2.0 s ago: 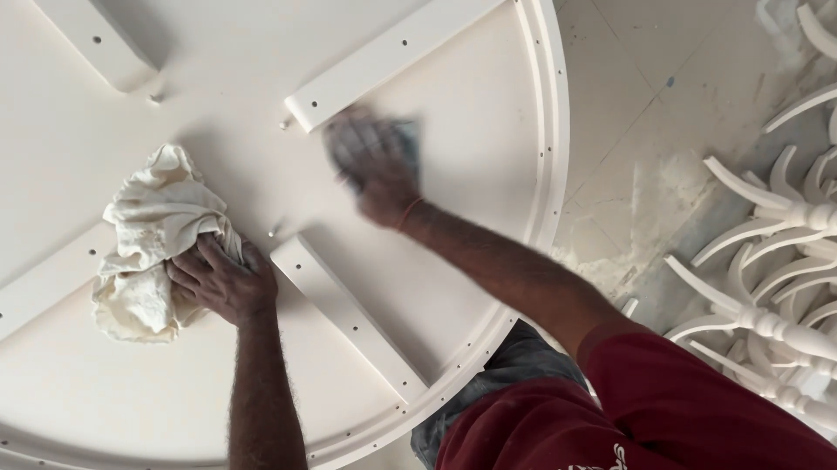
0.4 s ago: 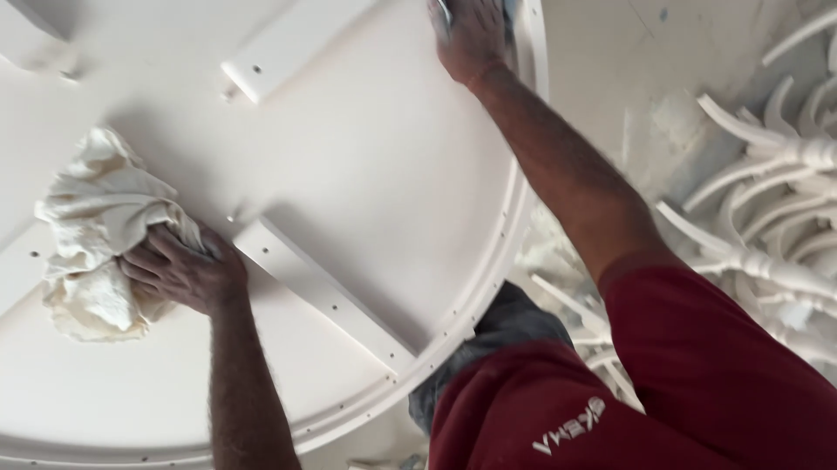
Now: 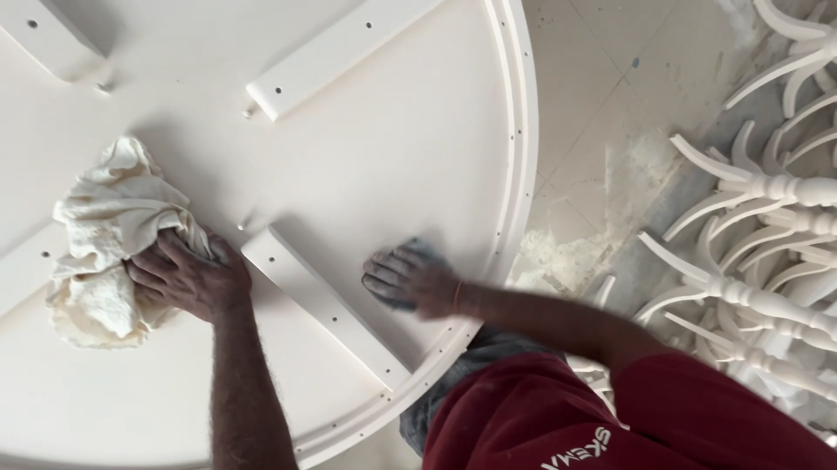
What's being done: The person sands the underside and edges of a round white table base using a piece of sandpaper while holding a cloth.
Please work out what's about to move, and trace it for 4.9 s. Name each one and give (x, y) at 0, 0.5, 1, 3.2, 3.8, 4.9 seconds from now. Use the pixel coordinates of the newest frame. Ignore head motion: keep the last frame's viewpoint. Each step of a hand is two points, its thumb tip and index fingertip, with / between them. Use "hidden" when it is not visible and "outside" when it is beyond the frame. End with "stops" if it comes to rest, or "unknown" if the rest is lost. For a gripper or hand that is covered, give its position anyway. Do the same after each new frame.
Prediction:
grey-blue sandpaper: (403, 272) (371, 270) (440, 174) (439, 327) (463, 123) (278, 86)
crumpled cream cloth: (120, 243) (114, 238) (111, 231) (173, 242) (133, 230) (140, 221)
left hand: (204, 228)/(159, 231) (203, 231)/(156, 224) (203, 225)/(158, 220) (193, 250)/(162, 259) (197, 234)/(152, 239) (190, 241)/(164, 261)
right hand: (387, 287)/(368, 264) (369, 284)/(340, 255) (421, 190)/(413, 158) (452, 346)/(437, 341) (460, 162)/(441, 146) (319, 111)/(268, 112)

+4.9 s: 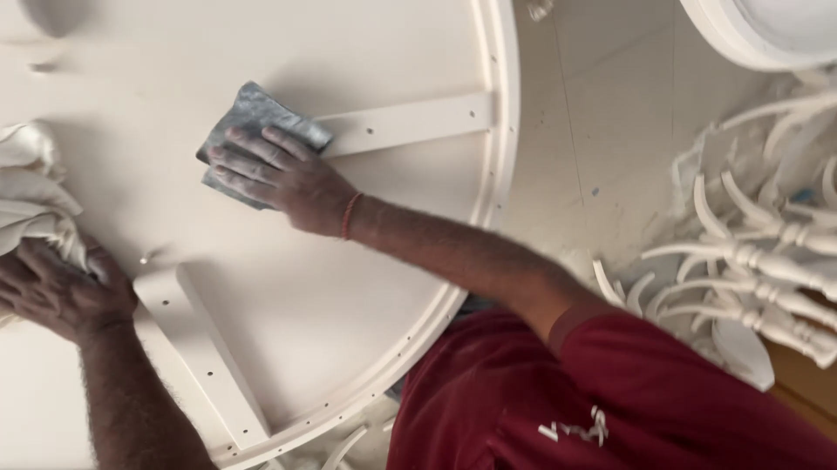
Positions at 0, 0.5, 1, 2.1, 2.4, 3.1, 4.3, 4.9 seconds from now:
grey-blue sandpaper: (259, 141) (489, 126) (480, 150) (335, 146) (267, 158) (266, 175) (193, 274) (237, 349)
crumpled cream cloth: (34, 196) (57, 194) (44, 203) outside outside outside (10, 250) (17, 247)
left hand: (85, 240)/(44, 243) (94, 253)/(58, 252) (101, 247)/(39, 240) (121, 251)/(63, 230) (121, 249)/(60, 232) (119, 244)/(51, 225) (124, 238)/(47, 217) (121, 239)/(50, 216)
right hand: (289, 177)/(235, 164) (483, 154)/(480, 115) (444, 163)/(431, 128) (357, 208)/(304, 163) (284, 174)/(229, 171) (300, 207)/(258, 214) (191, 291)/(149, 277) (231, 359)/(196, 362)

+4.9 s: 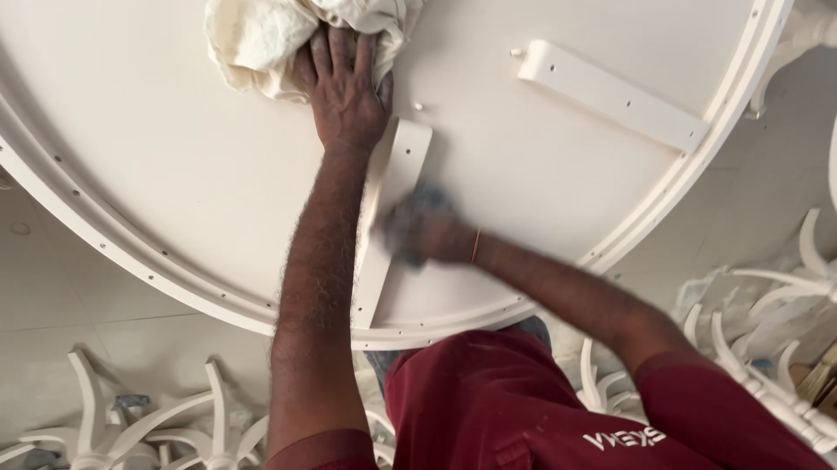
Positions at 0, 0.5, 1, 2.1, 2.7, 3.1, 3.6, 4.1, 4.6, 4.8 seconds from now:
grey-blue sandpaper: (416, 222) (393, 271) (386, 317) (623, 274) (498, 300) (381, 337) (371, 334) (333, 333) (117, 236) (25, 98)
crumpled cream cloth: (303, 37) (336, 67) (156, 419) (578, 262) (582, 256) (550, 197) (547, 195) (544, 192) (550, 199) (547, 201)
left hand: (389, 77)/(365, 24) (334, 108)/(326, 86) outside (602, 336)/(566, 268) (495, 330)/(472, 295) (403, 336)/(378, 331) (393, 331)/(364, 323) (357, 336)/(325, 334) (161, 239)/(106, 223) (56, 119)/(5, 69)
right hand: (401, 230)/(379, 216) (379, 273)/(369, 268) (376, 330)/(357, 327) (612, 254)/(607, 233) (533, 300)/(508, 283) (517, 212)/(532, 176) (517, 216)/(534, 174) (511, 209)/(532, 170) (507, 215)/(535, 170) (506, 217)/(539, 167)

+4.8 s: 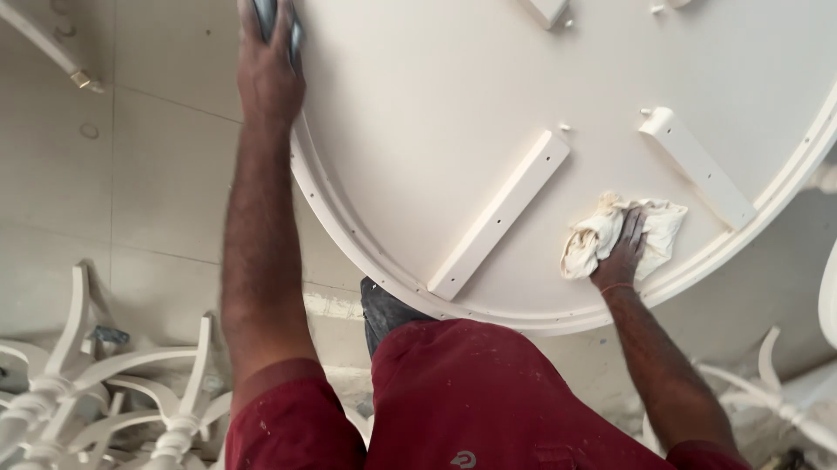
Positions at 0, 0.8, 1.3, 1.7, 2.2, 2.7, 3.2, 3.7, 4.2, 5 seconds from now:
grey-blue sandpaper: (279, 23) outside (294, 123) (308, 141) (324, 161) (396, 220) outside outside (457, 12) (537, 86)
crumpled cream cloth: (621, 239) (619, 230) (618, 227) (624, 225) (622, 218) (622, 213) (626, 222) (631, 217) (632, 215) (620, 223)
left hand: (288, 47)/outside outside (317, 145)/(304, 102) outside (330, 182)/(337, 145) (416, 232)/(398, 205) outside (451, 11)/outside (480, 30)/outside (562, 123)/(575, 89)
right hand: (584, 243)/(625, 209) (586, 210)/(639, 204) (582, 208)/(636, 203) (582, 210)/(641, 201) (581, 199)/(639, 197) (584, 201)/(644, 198) (580, 195)/(633, 185) (589, 204)/(642, 200) (598, 206)/(648, 206) (596, 199)/(639, 199)

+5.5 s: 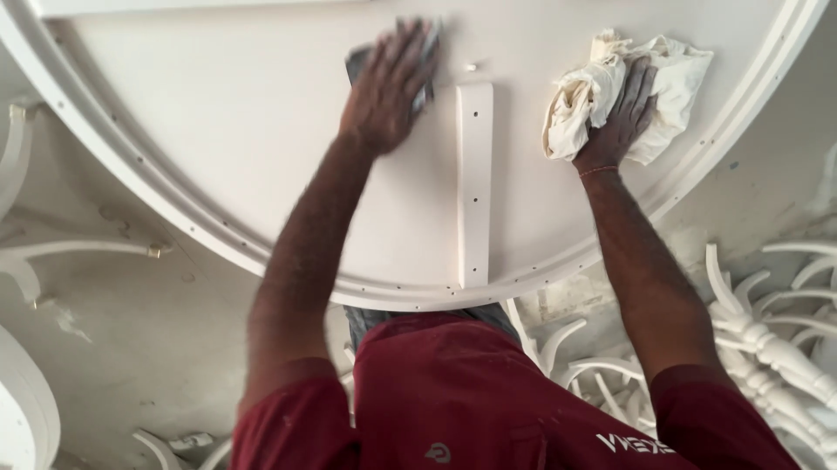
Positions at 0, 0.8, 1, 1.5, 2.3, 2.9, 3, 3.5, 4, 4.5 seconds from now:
grey-blue sandpaper: (395, 68) (429, 198) (417, 120) (354, 141) (354, 115) (390, 216) (312, 170) (398, 218) (419, 133) (252, 79)
left hand: (433, 104)/(438, 51) (456, 220)/(460, 179) (451, 141)/(452, 100) (386, 154)/(374, 117) (382, 133)/(367, 91) (361, 238)/(394, 214) (309, 192)/(319, 159) (417, 230)/(406, 202) (412, 153)/(414, 117) (273, 83)/(230, 57)

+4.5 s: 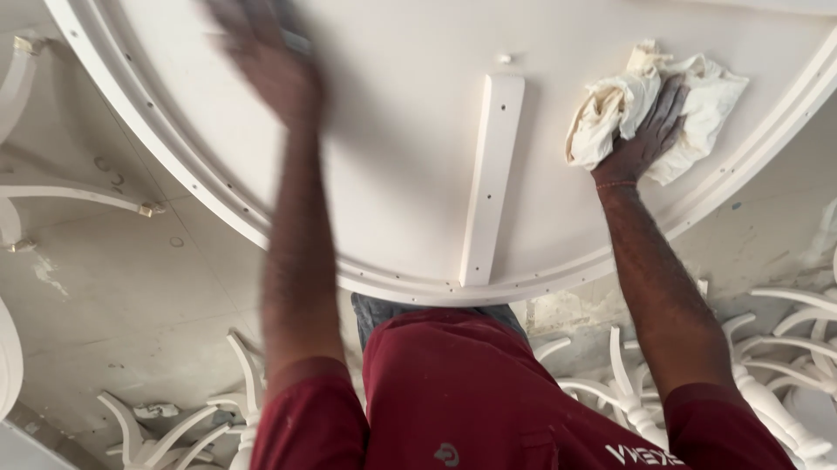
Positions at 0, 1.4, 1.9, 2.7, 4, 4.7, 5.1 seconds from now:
grey-blue sandpaper: (272, 23) (268, 76) (308, 163) (206, 31) (327, 224) (439, 262) (336, 222)
crumpled cream cloth: (654, 112) (557, 207) (538, 248) (529, 259) (527, 260) (486, 361) (444, 356)
left hand: (294, 32)/outside (287, 107)/(273, 56) (306, 182)/(326, 156) (212, 64)/(225, 13) (304, 234)/(342, 252) (422, 271)/(449, 281) (300, 239)/(346, 250)
right hand: (599, 109)/(661, 81) (517, 198)/(560, 180) (514, 257)/(529, 240) (495, 254)/(524, 247) (492, 254)/(519, 257) (479, 364)/(482, 366) (439, 357)/(441, 358)

